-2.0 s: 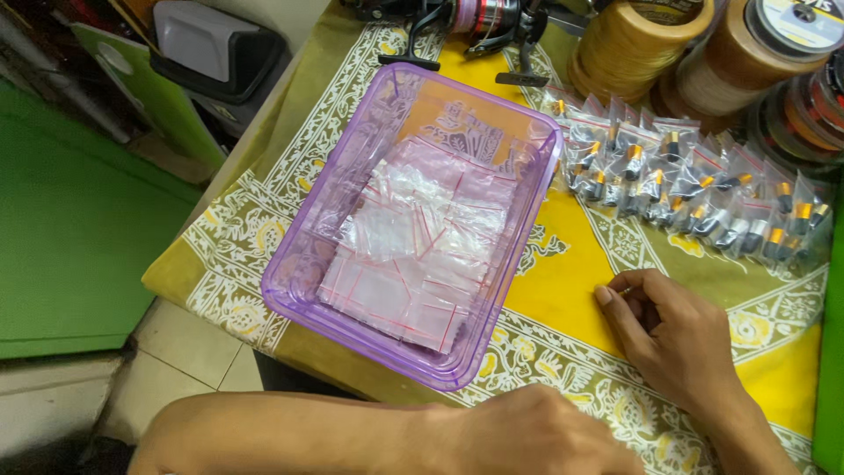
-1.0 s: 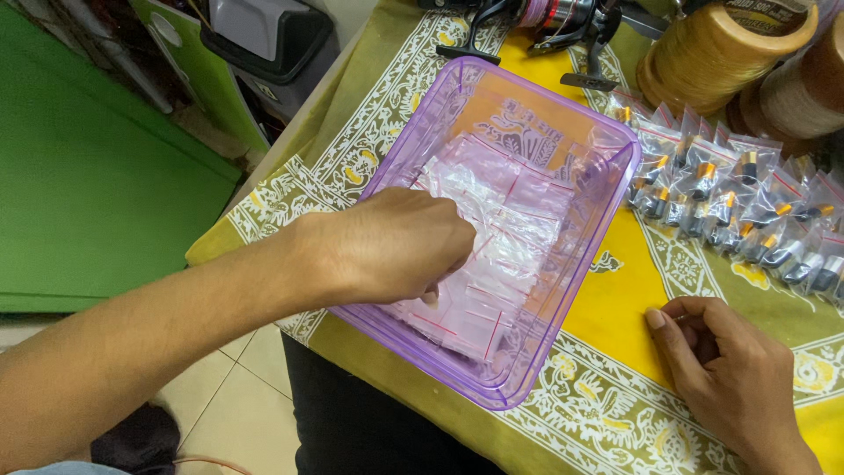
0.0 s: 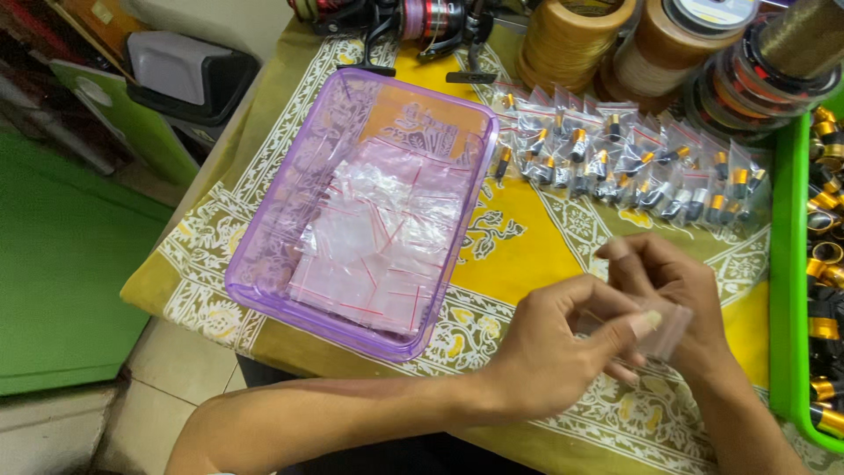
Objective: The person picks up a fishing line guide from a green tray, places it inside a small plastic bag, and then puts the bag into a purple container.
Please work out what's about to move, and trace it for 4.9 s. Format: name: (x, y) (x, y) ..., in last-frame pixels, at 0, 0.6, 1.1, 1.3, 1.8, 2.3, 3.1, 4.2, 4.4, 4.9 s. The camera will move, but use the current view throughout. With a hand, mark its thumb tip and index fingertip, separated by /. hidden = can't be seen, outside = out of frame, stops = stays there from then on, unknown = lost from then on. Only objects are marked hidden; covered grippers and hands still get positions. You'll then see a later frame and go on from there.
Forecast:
small clear zip bag: (646, 326) (591, 262) (615, 272) (624, 279) (626, 286) (629, 278) (642, 291) (623, 304) stops
left hand: (653, 328)/(643, 328) (609, 255)/(602, 262) (613, 270)/(597, 294) (616, 272)/(604, 303) (618, 278)/(611, 291) (614, 269)/(619, 269) (639, 301)/(644, 277) (629, 302)/(626, 273) stops
right hand: (610, 251)/(601, 261) (620, 258)/(613, 252) (630, 269)/(626, 294) (643, 266)/(645, 316) (647, 277)/(642, 313) (632, 292)/(624, 279) (653, 314)/(652, 302) outside outside outside

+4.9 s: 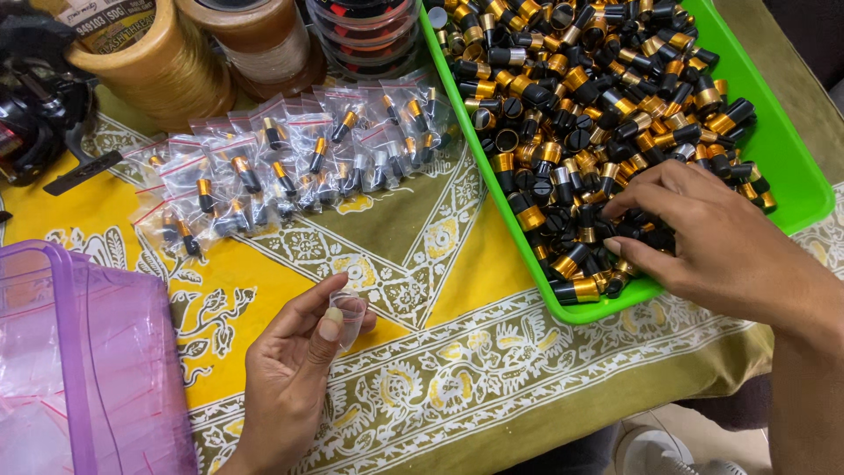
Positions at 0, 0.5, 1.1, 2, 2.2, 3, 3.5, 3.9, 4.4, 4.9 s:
small clear zip bag: (346, 318) (345, 320) (345, 321) (332, 333) (323, 333) (315, 337) (323, 327) (329, 319) (333, 320) (324, 333)
black and silver rod fitting: hidden hidden (561, 190) (312, 321) (318, 313) (314, 342) (324, 337) (331, 326) (335, 327) (326, 339)
left hand: (340, 323)/(343, 280) (338, 323)/(343, 280) (335, 325)/(346, 283) (309, 321)/(358, 292) (306, 319)/(357, 286) (298, 317)/(359, 305) (317, 322)/(330, 304) (313, 318)/(323, 307) (315, 318)/(323, 309) (306, 327)/(320, 323)
right hand: (613, 249)/(607, 215) (567, 232)/(556, 202) (583, 190)/(567, 168) (323, 320)/(313, 302) (330, 306)/(321, 284) (321, 330)/(315, 298) (328, 330)/(326, 319) (346, 310)/(340, 288) (344, 310)/(340, 289) (329, 325)/(331, 318)

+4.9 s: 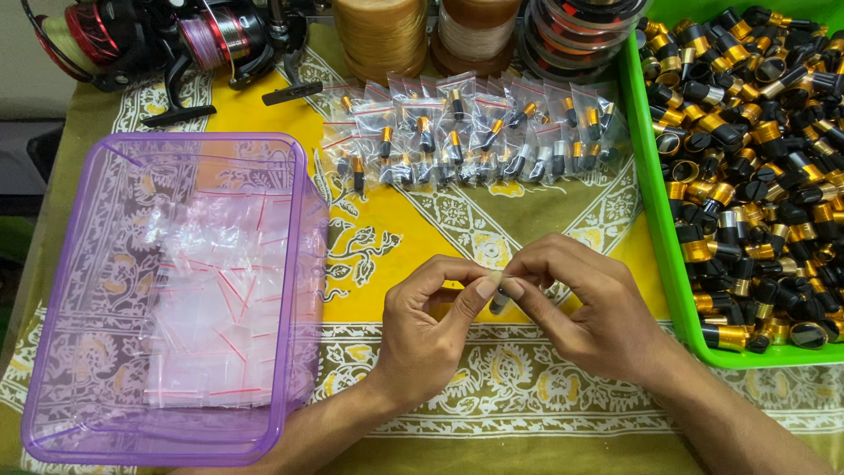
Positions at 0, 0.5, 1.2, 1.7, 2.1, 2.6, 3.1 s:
small clear zip bag: (500, 293) (502, 294) (496, 302) (492, 292) (492, 296) (499, 272) (506, 162)
black and silver rod fitting: (500, 300) (502, 303) (496, 311) (491, 299) (491, 304) (501, 281) (514, 177)
left hand: (491, 282)/(496, 283) (485, 281)/(497, 278) (492, 283)/(494, 287) (479, 273)/(481, 275) (477, 273)/(477, 275) (484, 282)/(476, 256) (498, 319)/(488, 286)
right hand: (507, 288)/(505, 282) (509, 287)/(513, 284) (504, 293)/(507, 287) (513, 284)/(515, 282) (515, 284)/(524, 285) (520, 259)/(522, 258) (521, 134)/(520, 137)

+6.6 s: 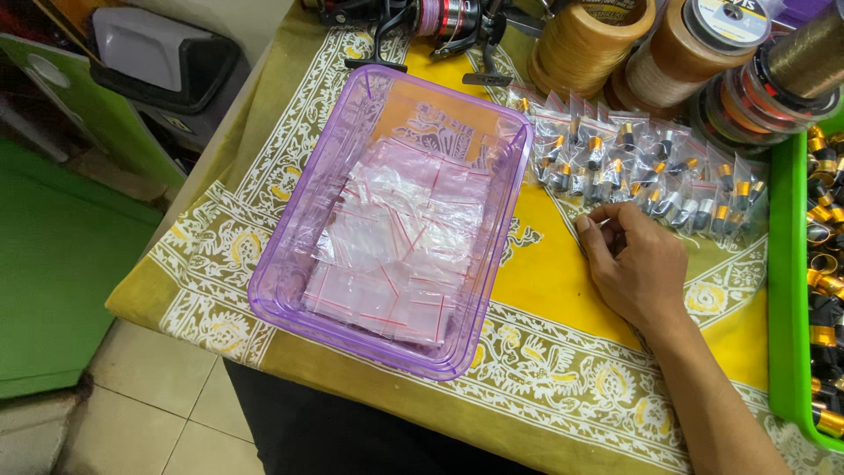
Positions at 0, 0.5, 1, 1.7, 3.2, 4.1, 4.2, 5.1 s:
small clear zip bag: hidden hidden hidden hidden (656, 308) (647, 297) stops
right hand: (583, 219)/(593, 221) (581, 222)/(591, 220) (576, 224)/(584, 222) (578, 228)/(584, 224) (723, 259)/(637, 273) (661, 286)/(662, 334) (677, 285)/(654, 322) (652, 310)/(640, 298)

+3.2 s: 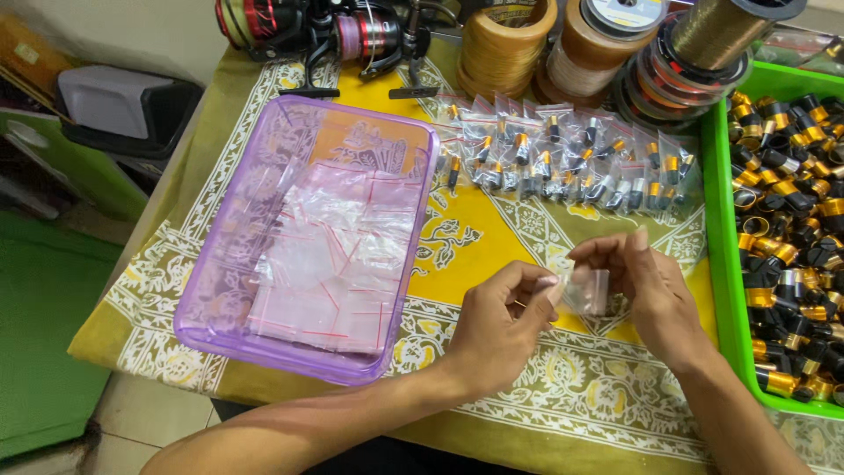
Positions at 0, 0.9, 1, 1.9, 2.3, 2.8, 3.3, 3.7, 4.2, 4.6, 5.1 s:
small clear zip bag: (582, 290) (577, 281) (581, 280) (579, 275) (567, 291) (571, 311) (576, 314) (581, 312) (584, 307) (583, 312) (587, 302)
left hand: (558, 291)/(557, 288) (557, 277)/(555, 292) (555, 277)/(555, 294) (553, 270)/(553, 290) (593, 310)/(587, 270) (597, 327)/(593, 298) (604, 335)/(601, 300) (604, 334)/(597, 299) (602, 326)/(600, 290) (599, 334)/(605, 293) (594, 315)/(608, 290)
right hand: (638, 236)/(574, 259) (590, 268)/(599, 315) (605, 265)/(594, 304) (581, 293)/(573, 282) (606, 307)/(575, 302) (572, 341)/(574, 348) (619, 350)/(594, 318) outside (808, 288)/(808, 266) (796, 287)/(805, 278) (696, 295)/(691, 275)

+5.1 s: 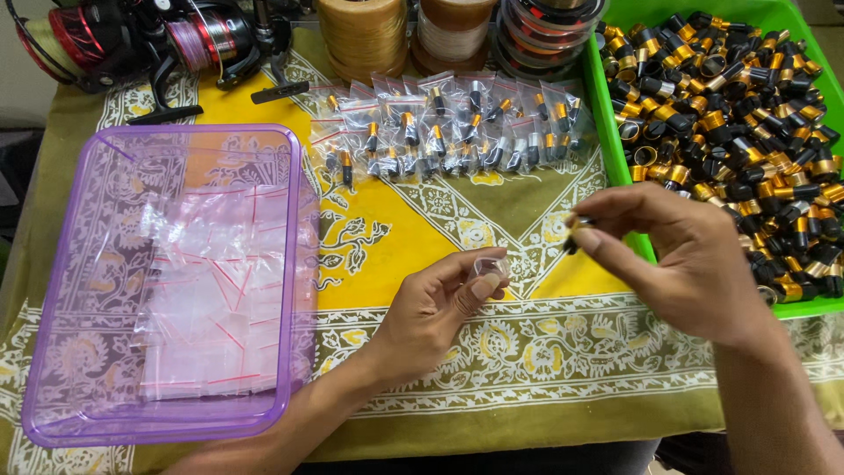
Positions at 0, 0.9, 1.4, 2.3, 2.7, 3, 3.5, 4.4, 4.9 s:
small clear zip bag: (487, 273) (472, 265) (469, 271) (472, 278) (472, 286) (466, 286) (462, 288) (415, 115) (361, 100)
black and metallic rod fitting: (575, 235) (471, 271) (469, 281) (472, 286) (476, 292) (467, 294) (461, 296) (425, 135) (367, 106)
left hand: (491, 286)/(507, 255) (461, 254)/(493, 251) (460, 257)/(465, 255) (468, 265)/(469, 261) (471, 267)/(476, 264) (463, 261)/(465, 264) (451, 259)/(455, 258) (478, 298)/(471, 313) (484, 316)/(480, 311)
right hand: (583, 241)/(576, 222) (492, 261)/(487, 258) (492, 261)/(493, 261) (480, 269)/(481, 266) (480, 270)/(485, 271) (479, 270)/(485, 273) (483, 269)/(499, 279) (422, 104)/(422, 99) (360, 68)/(381, 63)

